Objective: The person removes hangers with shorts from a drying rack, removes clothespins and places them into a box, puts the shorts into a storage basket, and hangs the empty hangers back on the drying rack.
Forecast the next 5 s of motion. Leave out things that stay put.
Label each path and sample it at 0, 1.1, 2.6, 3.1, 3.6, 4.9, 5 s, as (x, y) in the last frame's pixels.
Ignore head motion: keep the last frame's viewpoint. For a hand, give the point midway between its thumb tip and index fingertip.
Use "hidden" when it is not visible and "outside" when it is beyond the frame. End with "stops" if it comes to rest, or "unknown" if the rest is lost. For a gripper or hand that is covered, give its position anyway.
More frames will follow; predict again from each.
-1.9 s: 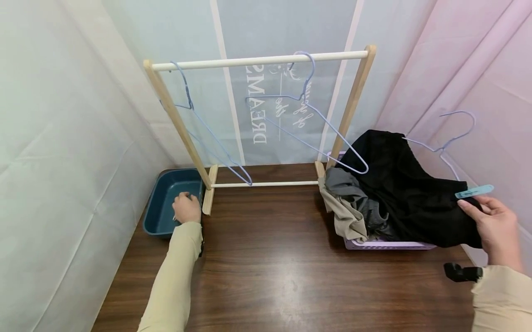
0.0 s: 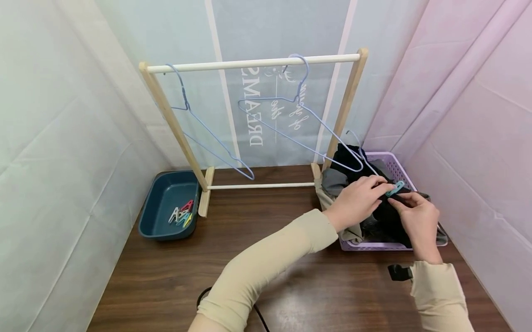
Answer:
black shorts: (387, 205) (384, 191) (382, 186) stops
blue wire hanger: (366, 168) (351, 172) (396, 165) stops
light blue clothespin: (396, 188) (382, 193) (320, 186) (253, 179) (187, 185) hidden hidden
left hand: (395, 195) (383, 193) (320, 185) (251, 179) (187, 186) (184, 191) (188, 187)
right hand: (401, 199) (391, 199) (420, 204) (420, 201) (417, 201) (419, 197) (422, 197)

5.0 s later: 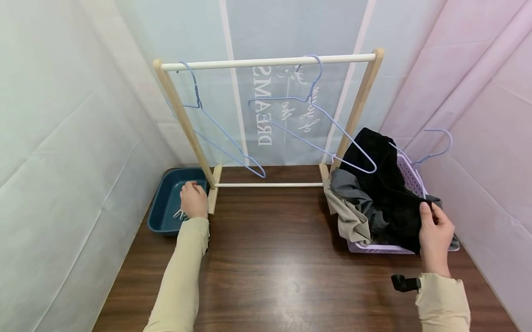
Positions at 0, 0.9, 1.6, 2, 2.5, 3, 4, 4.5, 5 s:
black shorts: (391, 187) (405, 198) (413, 197) (415, 205) (411, 207) (407, 205) (410, 207) (401, 203) (398, 206)
blue wire hanger: (411, 172) (434, 182) (454, 185) (442, 192) (402, 189) (390, 188) (385, 187) (393, 186) (393, 190)
left hand: (197, 185) (294, 177) (362, 170) (358, 169) (373, 184) (358, 184) (351, 182) stops
right hand: (433, 204) (468, 209) (497, 215) (495, 219) (459, 196) (469, 192) unknown

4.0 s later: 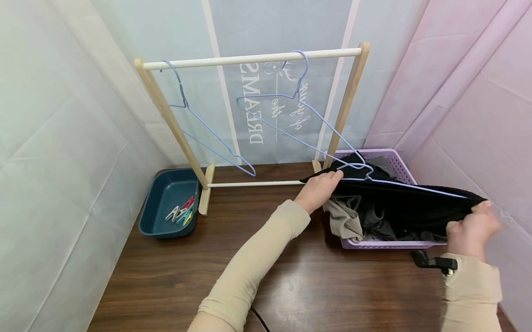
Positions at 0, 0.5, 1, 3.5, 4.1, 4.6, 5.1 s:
black shorts: (401, 203) (394, 199) (390, 202) (381, 198) (368, 198) stops
blue wire hanger: (376, 183) (383, 182) (384, 185) (484, 183) (457, 163) (428, 143) (365, 136)
left hand: (342, 179) (343, 183) (344, 181) (336, 194) (301, 191) (218, 182) (183, 145)

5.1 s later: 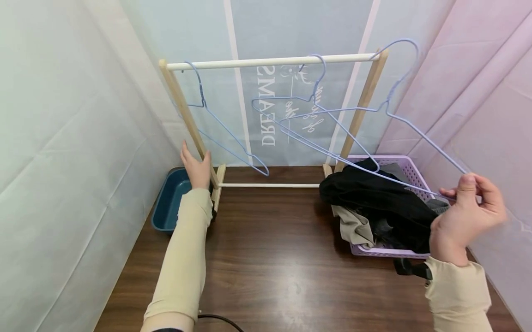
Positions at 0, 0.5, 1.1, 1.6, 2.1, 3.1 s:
blue wire hanger: (381, 140) (347, 126) (298, 120) (274, 129) (269, 130) hidden
right hand: (477, 174) (440, 154) (376, 129) (341, 138) (327, 155) unknown

